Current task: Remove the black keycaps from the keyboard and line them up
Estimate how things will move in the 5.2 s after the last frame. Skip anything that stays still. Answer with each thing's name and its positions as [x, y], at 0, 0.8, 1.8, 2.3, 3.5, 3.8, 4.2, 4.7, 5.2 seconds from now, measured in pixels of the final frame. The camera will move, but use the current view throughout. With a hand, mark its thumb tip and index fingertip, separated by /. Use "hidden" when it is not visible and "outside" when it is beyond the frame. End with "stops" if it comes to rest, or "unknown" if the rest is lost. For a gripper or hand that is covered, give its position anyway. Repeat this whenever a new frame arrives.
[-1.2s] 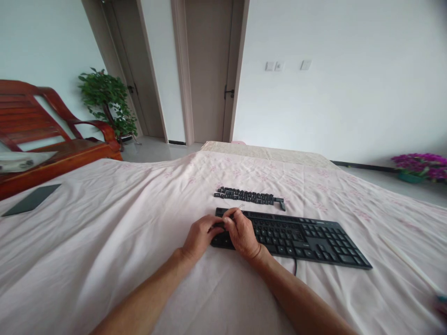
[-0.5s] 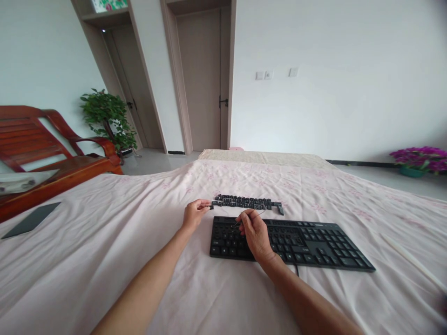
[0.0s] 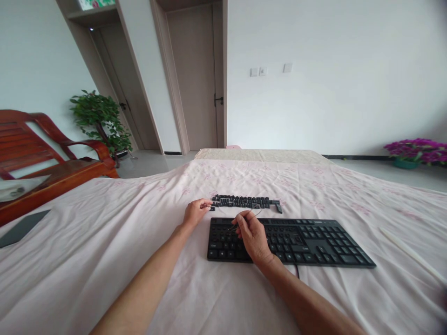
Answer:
wire keycap puller: [244, 219] [225, 224] [219, 227] [225, 230] [223, 202] [221, 202] [223, 201] [228, 215] [226, 221]
left hand: [208, 209]/[212, 204] [215, 229]/[218, 228] [221, 238]/[220, 242] [224, 237]/[223, 239] [206, 223]/[207, 216] [206, 223]/[209, 217] [206, 223]/[209, 218] [217, 231]/[221, 227] [225, 241]/[225, 240]
right hand: [239, 216]/[237, 222] [221, 228]/[218, 236] [217, 229]/[217, 239] [225, 228]/[222, 237] [222, 207]/[222, 207] [219, 206]/[220, 207] [220, 201]/[221, 205] [227, 210]/[221, 221] [220, 225]/[222, 240]

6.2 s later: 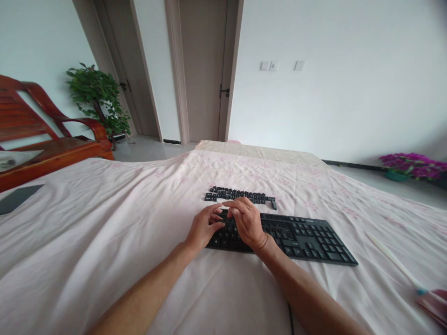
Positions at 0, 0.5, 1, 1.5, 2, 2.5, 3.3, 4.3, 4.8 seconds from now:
wire keycap puller: [229, 208] [225, 211] [224, 194] [223, 193] [234, 214] [228, 220] [231, 222] [245, 214] [228, 211]
black keycap: hidden [220, 214] [220, 200] stops
left hand: [223, 224]/[222, 206] [219, 218]/[212, 198] [205, 211]/[203, 198] [204, 211]/[205, 200] [224, 225]/[228, 219] [228, 230]/[229, 230] [231, 227]/[228, 232] [227, 231]/[232, 220] [222, 216]/[216, 205]
right hand: [232, 209]/[222, 209] [224, 213]/[224, 214] [223, 198]/[223, 198] [221, 193]/[223, 198] [232, 207]/[227, 218] [222, 222]/[221, 228] [228, 217]/[229, 231] [244, 206]/[235, 219] [227, 212]/[227, 216]

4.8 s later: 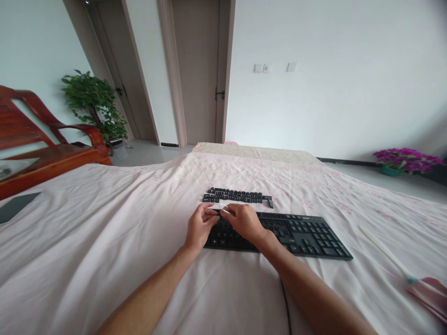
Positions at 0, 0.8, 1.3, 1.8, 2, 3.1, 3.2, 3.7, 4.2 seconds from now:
wire keycap puller: [225, 210] [225, 208] [224, 209] [225, 207] [225, 207] [227, 194] [227, 195] [240, 208] [237, 220]
black keycap: [219, 213] [218, 213] [217, 214] [218, 214] [219, 213] [221, 201] stops
left hand: [219, 216]/[213, 205] [217, 212]/[215, 205] [217, 210]/[212, 203] [217, 210]/[212, 201] [217, 211]/[212, 201] [206, 210]/[207, 202] [205, 210]/[207, 202] [213, 213]/[217, 209] [227, 227]/[233, 225]
right hand: [223, 212]/[224, 216] [220, 212]/[221, 216] [220, 214]/[220, 215] [222, 215]/[222, 214] [222, 216]/[222, 216] [226, 199]/[226, 200] [226, 197]/[227, 199] [239, 203]/[237, 212] [233, 224]/[232, 225]

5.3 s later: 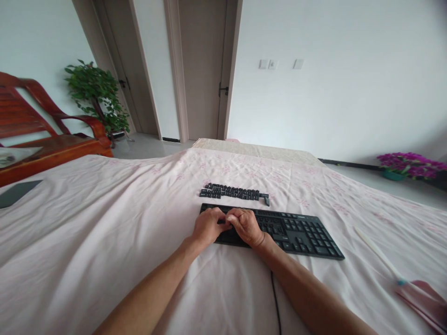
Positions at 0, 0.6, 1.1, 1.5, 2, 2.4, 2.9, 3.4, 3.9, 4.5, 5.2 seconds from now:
wire keycap puller: [230, 218] [234, 206] [228, 206] [234, 195] [229, 192] [229, 192] [246, 197] [241, 210] [242, 210] [240, 218] [235, 213]
black keycap: hidden hidden [223, 214] [226, 204] [223, 197] stops
left hand: [230, 225]/[227, 225] [225, 219]/[226, 208] [222, 220]/[220, 202] [220, 217]/[219, 200] [219, 218]/[224, 214] [219, 217]/[224, 214] [222, 219]/[226, 216] [226, 224]/[232, 218] [232, 228]/[232, 226] [236, 224]/[235, 222] [226, 220]/[226, 203]
right hand: [227, 215]/[226, 224] [235, 206]/[228, 206] [226, 215]/[227, 215] [230, 205]/[229, 204] [227, 197]/[227, 197] [226, 196]/[227, 196] [241, 190]/[235, 201] [237, 212]/[236, 216] [233, 216]/[231, 222] [241, 214]/[236, 222] [234, 219]/[231, 218]

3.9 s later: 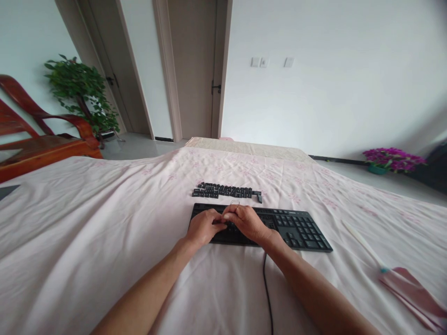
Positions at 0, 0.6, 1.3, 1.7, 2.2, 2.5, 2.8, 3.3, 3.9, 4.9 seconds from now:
wire keycap puller: [233, 208] [232, 216] [227, 212] [230, 194] [227, 191] [227, 191] [234, 191] [241, 210] [234, 213] [236, 203]
black keycap: hidden hidden [222, 215] [225, 197] [221, 196] stops
left hand: [225, 226]/[224, 225] [228, 222]/[227, 221] [218, 219]/[218, 202] [215, 214]/[215, 203] [214, 214]/[214, 202] [214, 214]/[214, 202] [216, 216]/[217, 205] [223, 225]/[228, 218] [230, 227]/[227, 224] [225, 219]/[226, 204]
right hand: [224, 215]/[223, 221] [232, 212]/[228, 221] [226, 218]/[224, 217] [228, 198]/[227, 198] [224, 195]/[224, 195] [224, 193]/[225, 195] [232, 185]/[227, 195] [237, 205]/[232, 213] [228, 213]/[229, 221] [237, 205]/[230, 202]

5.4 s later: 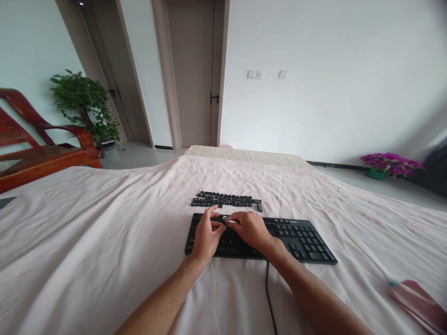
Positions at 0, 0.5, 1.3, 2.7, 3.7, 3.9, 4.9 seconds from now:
wire keycap puller: [230, 220] [230, 200] [233, 200] [242, 226] [233, 221] [235, 221] [235, 201]
black keycap: [226, 223] [225, 205] stops
black keycap: hidden hidden hidden hidden [233, 233] [237, 233] [231, 206]
left hand: [223, 225]/[217, 207] [220, 226]/[221, 213] [221, 227]/[224, 216] [242, 232]/[240, 236] [217, 215]/[215, 204] stops
right hand: [230, 220]/[229, 221] [228, 202]/[229, 204] [231, 195]/[229, 203] [241, 220]/[240, 233] [236, 232]/[238, 231] [242, 231]/[238, 231] [234, 204]/[233, 204]

